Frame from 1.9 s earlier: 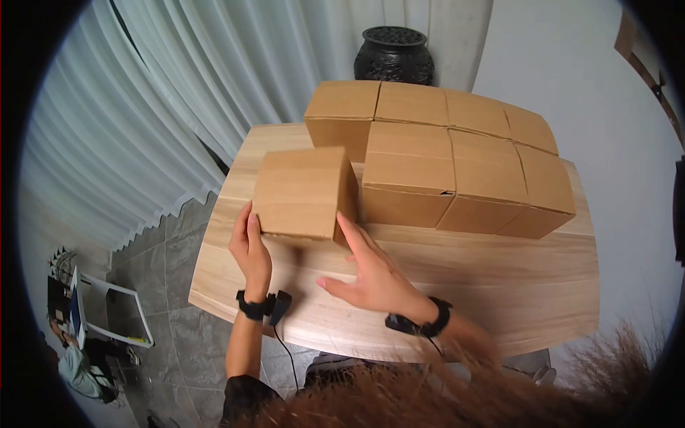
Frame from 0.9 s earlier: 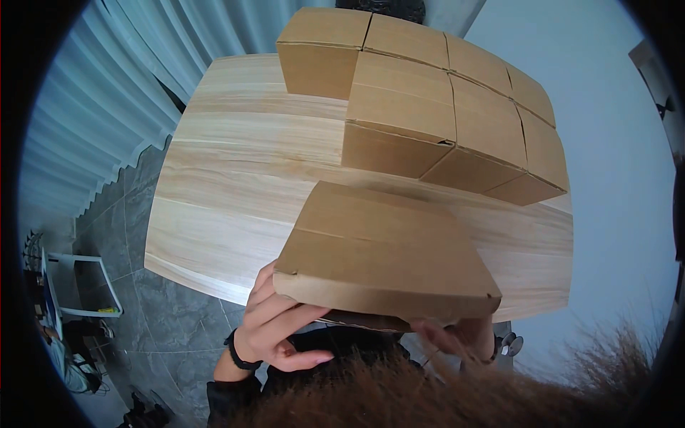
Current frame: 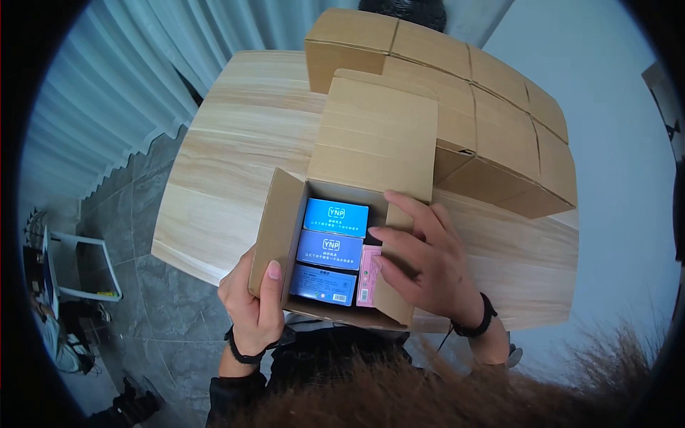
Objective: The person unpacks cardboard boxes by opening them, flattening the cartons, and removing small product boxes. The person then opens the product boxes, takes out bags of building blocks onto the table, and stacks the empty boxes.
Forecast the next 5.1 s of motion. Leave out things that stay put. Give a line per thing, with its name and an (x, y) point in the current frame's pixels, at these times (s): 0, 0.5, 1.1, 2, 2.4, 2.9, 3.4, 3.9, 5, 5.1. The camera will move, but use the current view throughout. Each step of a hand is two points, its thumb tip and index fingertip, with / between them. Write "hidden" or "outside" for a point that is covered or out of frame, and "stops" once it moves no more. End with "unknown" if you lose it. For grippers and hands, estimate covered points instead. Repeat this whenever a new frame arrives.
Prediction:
brown cardboard carton: (348, 251) (349, 246) (353, 242) (345, 234) stops
pink product box: (369, 276) (369, 276) (369, 276) (369, 276) (369, 276) (357, 259) (340, 234) (478, 170) (362, 250) (362, 251)
blue product box with penguin picture: (323, 286) (313, 284) (309, 276) (187, 198) (160, 172) (221, 169) stops
purple-blue product box with purple character: (330, 250) (309, 250) (309, 245) (227, 110) (196, 176) (247, 184) stops
cyan product box: (336, 217) (314, 215) (313, 212) (242, 186) (211, 174) (254, 189) stops
left hand: (273, 263)/(273, 242) (271, 267)/(269, 243) (271, 268)/(268, 243) (166, 241)/(187, 170) (133, 193)/(155, 161) (206, 176)/(210, 177) (260, 309)/(210, 227) (330, 335)/(339, 312) (348, 286)/(307, 217) (349, 287)/(311, 217)
right hand: (382, 262)/(382, 230) (337, 297)/(305, 229) (329, 283)/(298, 209) (169, 193)/(238, 104) (243, 199)/(266, 114) (375, 302)/(358, 267) (414, 294)/(369, 194) (551, 244)/(552, 130) (430, 269)/(413, 193) (429, 272)/(412, 197)

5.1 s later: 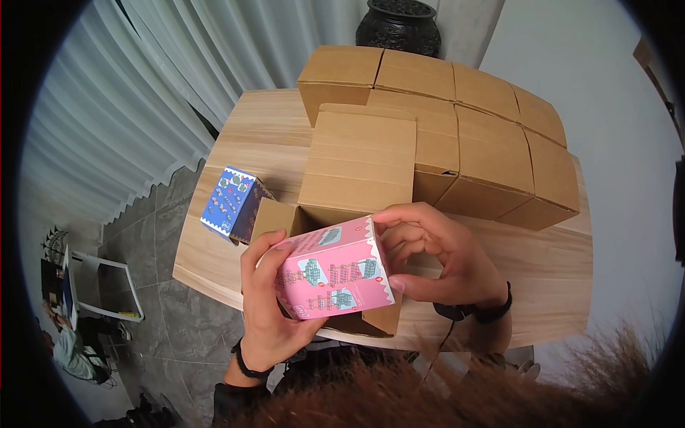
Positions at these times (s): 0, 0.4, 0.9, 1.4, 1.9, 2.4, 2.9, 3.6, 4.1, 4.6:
pink product box: (333, 270) (330, 265) (327, 262) (257, 251) (183, 207) (194, 213) (192, 221) (187, 231) stops
bag of white, pink and blue blocks: hidden hidden (391, 234) (407, 227) (428, 226) (430, 227) (428, 227) (425, 223) stops
left hand: (332, 302)/(288, 242) (330, 298)/(282, 236) (330, 296)/(272, 235) (283, 284)/(198, 233) (197, 220)/(170, 217) (203, 235)/(179, 222) (203, 245)/(178, 236) (200, 257)/(176, 248) (199, 255)/(172, 245) (198, 258)/(169, 247)
right hand: (394, 288)/(372, 222) (395, 257)/(382, 215) (407, 238)/(414, 229) (456, 187)/(452, 191) (464, 182)/(462, 192) (467, 183)/(463, 193) (462, 180)/(460, 190) (459, 180)/(454, 189) stops

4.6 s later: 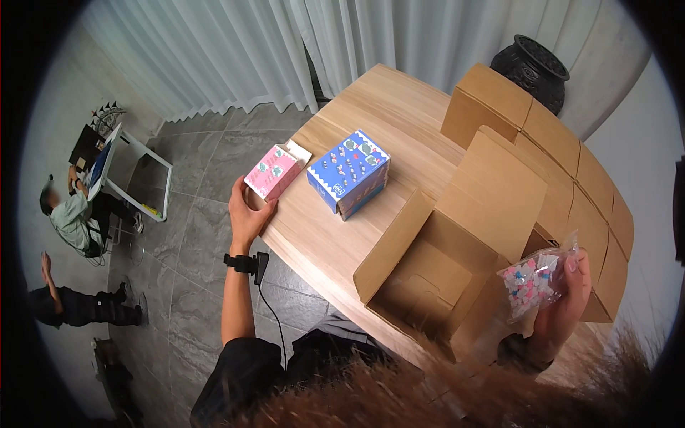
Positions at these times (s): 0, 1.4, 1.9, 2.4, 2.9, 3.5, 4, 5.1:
brown cardboard carton: (437, 270) (423, 283) (418, 300) (442, 330) (479, 318) (446, 287) (436, 286) (572, 394)
bag of white, pink and blue blocks: (533, 280) (509, 328) stops
left hand: (272, 201)/(245, 176) (344, 277)/(346, 248) (367, 257)/(383, 237) (403, 254)/(421, 238) (395, 251)/(421, 237) (329, 292)/(370, 262) (305, 313)/(340, 274) (510, 421)/(551, 389)
right hand: (573, 259)/(565, 262) (485, 336)/(499, 308) (488, 378)/(489, 346) (477, 357)/(530, 325) (532, 368)/(541, 354) (463, 391)/(477, 383) (376, 425)/(401, 392) outside

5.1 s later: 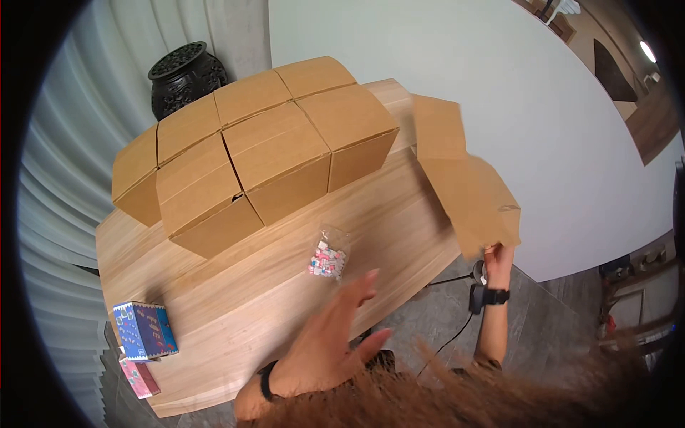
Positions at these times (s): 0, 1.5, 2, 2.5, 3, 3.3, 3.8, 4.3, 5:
brown cardboard carton: (469, 187) (421, 133) (416, 127) (414, 126) (415, 155) stops
blue product box with penguin picture: (137, 331) (137, 331) (137, 331) (137, 331) (137, 331) (136, 329) (241, 343) (240, 341) (245, 330)
left hand: (383, 335)/(374, 274) (247, 337)/(238, 321) (237, 336)/(231, 321) (247, 340)/(241, 326) (162, 357)/(134, 356) (154, 350)/(123, 346) (250, 378)/(192, 355) (261, 350)/(201, 328) (263, 345)/(217, 327)
right hand: (505, 230)/(501, 224) (405, 158)/(423, 139) (395, 146)/(410, 134) (397, 149)/(412, 135) (402, 221)/(400, 214) (353, 295)/(342, 281) (260, 322)/(246, 305) (265, 338)/(253, 314) (243, 340)/(227, 313)

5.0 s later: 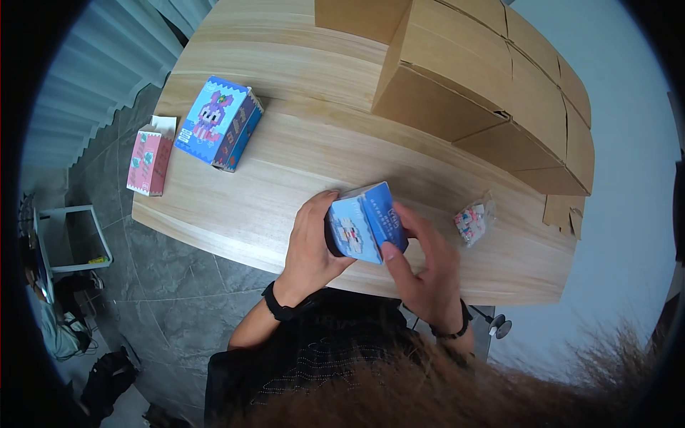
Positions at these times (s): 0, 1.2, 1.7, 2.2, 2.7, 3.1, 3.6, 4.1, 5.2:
blue product box with penguin picture: (366, 224) (357, 224) (348, 224) (354, 225) (118, 172) (133, 162) stops
bag of pink blocks: hidden (500, 223) (479, 237) (488, 249) (487, 244) stops
left hand: (358, 248)/(334, 193) (352, 243)/(328, 189) (355, 245)/(324, 188) (355, 246)/(322, 186) (139, 190)/(96, 185) (145, 188)/(110, 171) (144, 196)/(114, 173) (147, 199)/(118, 171) (152, 197)/(115, 171)
right hand: (382, 247)/(398, 206) (520, 240)/(524, 234) (478, 237)/(502, 211) (483, 258)/(503, 232) (488, 249)/(500, 230) stops

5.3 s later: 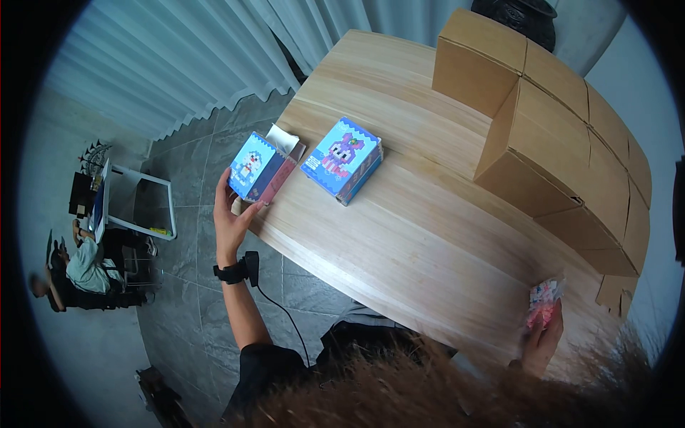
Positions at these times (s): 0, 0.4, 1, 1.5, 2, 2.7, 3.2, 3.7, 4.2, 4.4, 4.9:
purple-blue product box with purple character: (341, 157) (341, 157) (348, 198) (425, 321) (419, 325) (412, 313) (381, 323) (391, 340) (222, 158) (247, 153) (245, 157)
bag of multicolored blocks: hidden hidden hidden hidden hidden (525, 326) (554, 296) stops
left hand: (263, 203)/(230, 167) (260, 212)/(214, 194) (361, 239)/(323, 179) (407, 335)/(424, 297) (397, 336)/(418, 301) (397, 332)/(410, 290) (374, 357)/(360, 307) (367, 371)/(359, 332) (233, 194)/(196, 165) (248, 187)/(219, 154) (249, 192)/(219, 159)
right hand: (543, 317)/(557, 302) (533, 321)/(559, 301) (549, 333)/(569, 320) (453, 346)/(471, 316) (451, 352)/(462, 333) (540, 347)/(543, 352) (524, 340)/(535, 335) (415, 354)/(427, 334) (457, 319)/(457, 312) (456, 320)/(454, 316) (451, 324)/(452, 316)

